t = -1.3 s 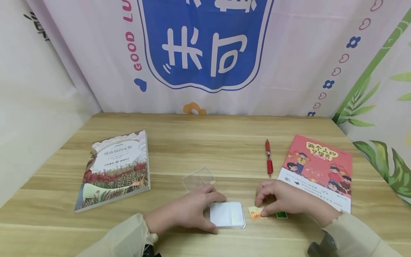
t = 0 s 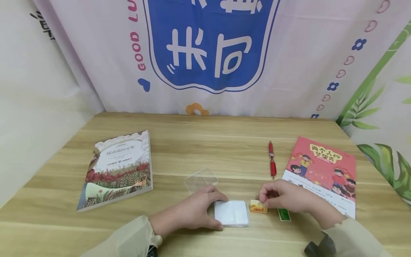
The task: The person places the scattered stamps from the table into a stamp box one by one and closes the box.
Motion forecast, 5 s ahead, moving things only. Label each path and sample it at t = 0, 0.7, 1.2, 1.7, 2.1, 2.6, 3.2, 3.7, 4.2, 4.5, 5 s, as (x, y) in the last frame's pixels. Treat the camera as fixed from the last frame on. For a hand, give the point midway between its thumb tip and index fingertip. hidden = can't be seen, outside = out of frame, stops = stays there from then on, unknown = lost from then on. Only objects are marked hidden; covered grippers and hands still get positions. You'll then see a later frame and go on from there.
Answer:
orange and yellow stamp: (258, 207) (244, 206) (235, 210) (231, 213) (228, 214) (225, 214) stops
right hand: (257, 203) (241, 201) (232, 205) (228, 207) (225, 206) (222, 205) (227, 195) (252, 190) (267, 200) (271, 207) (274, 210)

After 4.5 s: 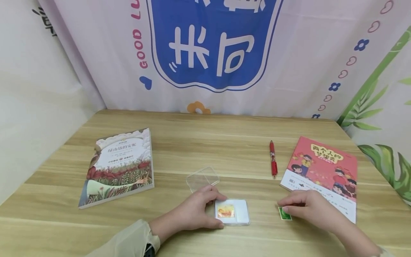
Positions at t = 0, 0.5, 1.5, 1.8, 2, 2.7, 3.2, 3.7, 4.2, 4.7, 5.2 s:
green stamp: (285, 213) (286, 214) (286, 214) (280, 211) (276, 207) (262, 205) (254, 206) (243, 210) stops
left hand: (220, 213) (220, 213) (220, 213) (220, 213) (220, 213) (220, 213) (220, 213) (220, 213) (220, 213) (220, 213) (207, 185)
right hand: (272, 206) (275, 209) (276, 209) (274, 206) (271, 201) (257, 199) (248, 200) (238, 205) (236, 206) (233, 205) (224, 178)

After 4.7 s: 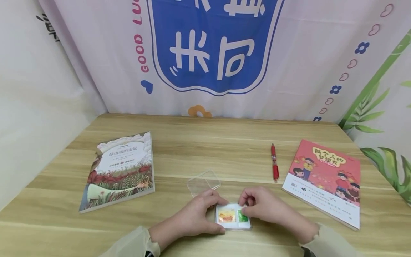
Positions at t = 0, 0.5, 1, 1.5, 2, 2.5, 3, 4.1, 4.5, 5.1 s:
clear plastic box lid: (204, 183) (204, 183) (204, 184) (204, 185) (204, 184) (210, 181) (214, 185) (231, 203) (233, 211) (234, 216)
left hand: (221, 217) (208, 189) (196, 183) (197, 185) (197, 186) (201, 182) (205, 185) (220, 202) (224, 210) (225, 216)
right hand: (235, 209) (225, 181) (210, 178) (206, 180) (206, 180) (212, 176) (218, 180) (234, 202) (237, 212) (237, 218)

